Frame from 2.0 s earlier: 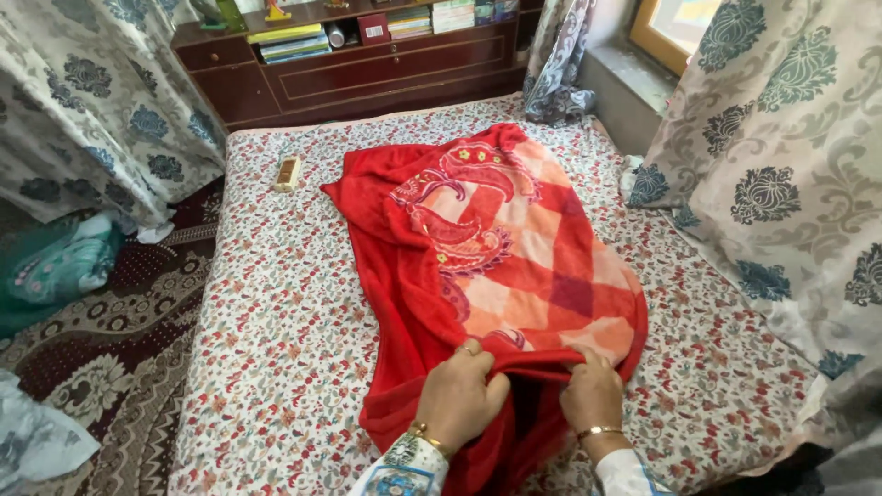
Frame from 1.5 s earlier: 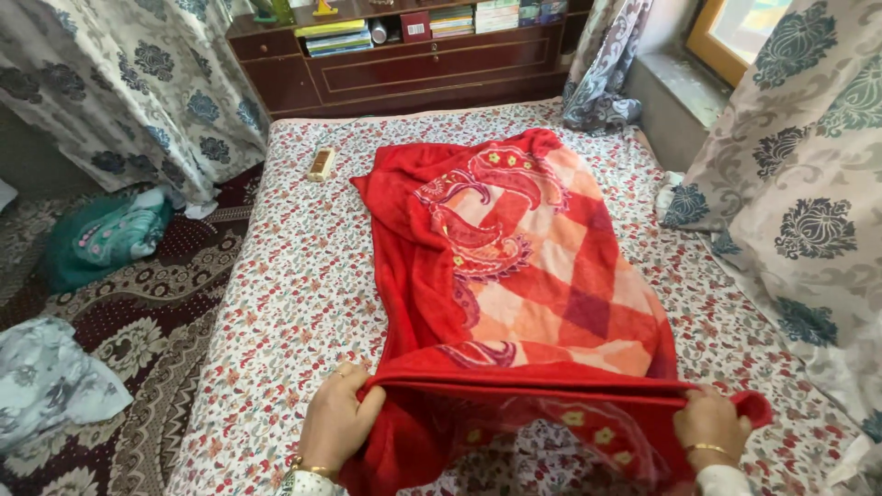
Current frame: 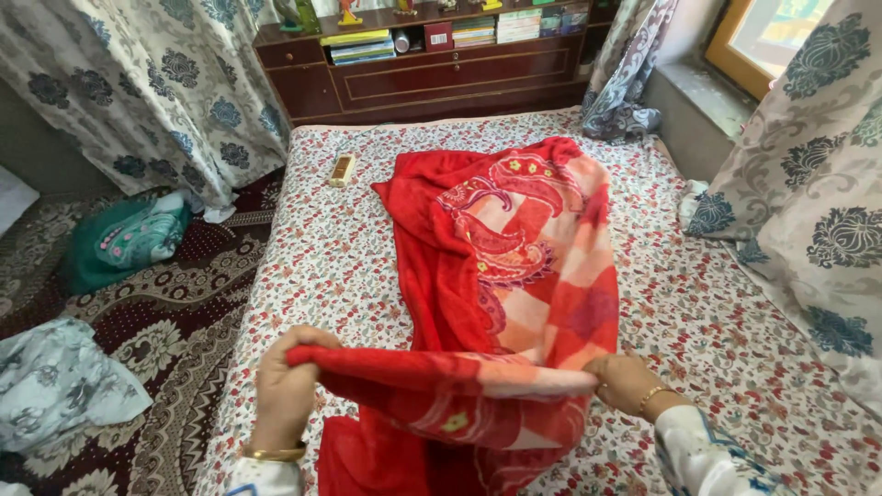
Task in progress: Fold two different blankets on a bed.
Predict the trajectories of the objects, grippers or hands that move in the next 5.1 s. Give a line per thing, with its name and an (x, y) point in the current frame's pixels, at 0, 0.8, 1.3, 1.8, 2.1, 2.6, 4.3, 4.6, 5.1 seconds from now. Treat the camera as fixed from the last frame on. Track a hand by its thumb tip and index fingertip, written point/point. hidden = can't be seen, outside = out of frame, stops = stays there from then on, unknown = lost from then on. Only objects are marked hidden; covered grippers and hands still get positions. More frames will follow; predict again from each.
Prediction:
red patterned blanket: (496, 303) (467, 300) (456, 308) (453, 299) (453, 305) (447, 310) (427, 308) (426, 362) (454, 339)
left hand: (318, 363)/(333, 349) (467, 405)/(466, 384) (322, 401)/(314, 393) (447, 381)/(438, 331) (456, 361)/(448, 358) (422, 384)/(428, 361) (214, 310)/(213, 285) (343, 323)/(330, 282) (452, 357)/(456, 338)
right hand: (590, 387)/(583, 380) (494, 386)/(472, 374) (526, 312)/(518, 300) (460, 343)/(449, 333) (482, 358)/(473, 354) (500, 367)/(493, 339) (625, 206)/(619, 197) (523, 280)/(524, 269) (485, 370)/(475, 335)

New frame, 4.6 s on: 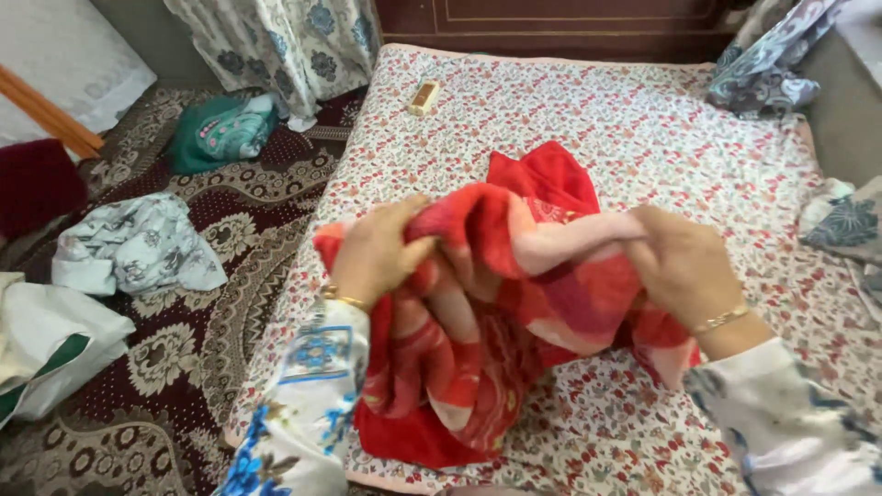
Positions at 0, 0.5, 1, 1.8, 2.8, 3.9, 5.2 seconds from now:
red patterned blanket: (503, 296) (532, 280) (537, 288) (531, 317) (542, 308) (520, 324) (510, 331)
left hand: (427, 240)/(421, 197) (527, 297)/(534, 279) (501, 291)/(505, 276) (394, 248)/(397, 234) (478, 305)/(485, 290) (543, 386)/(527, 388) (516, 250)/(492, 229)
right hand: (628, 233)/(632, 220) (560, 317)/(556, 280) (629, 342)/(639, 330) (722, 315)/(710, 297) (584, 309)/(560, 303) (589, 309)/(580, 311) (543, 315)/(520, 264)

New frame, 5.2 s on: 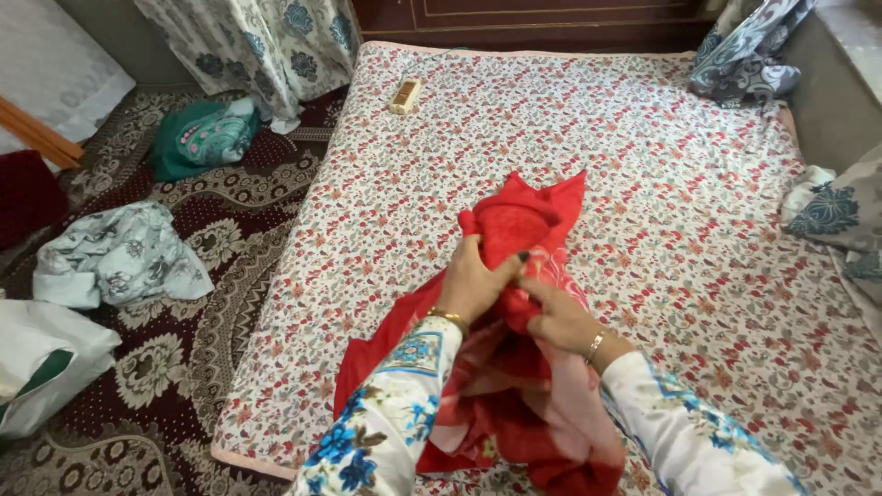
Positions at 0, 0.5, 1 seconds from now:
left hand: (508, 256)/(484, 235) (514, 318)/(508, 296) (519, 315)/(515, 269)
right hand: (536, 321)/(513, 270) (551, 282)/(573, 244) (544, 293)/(527, 254)

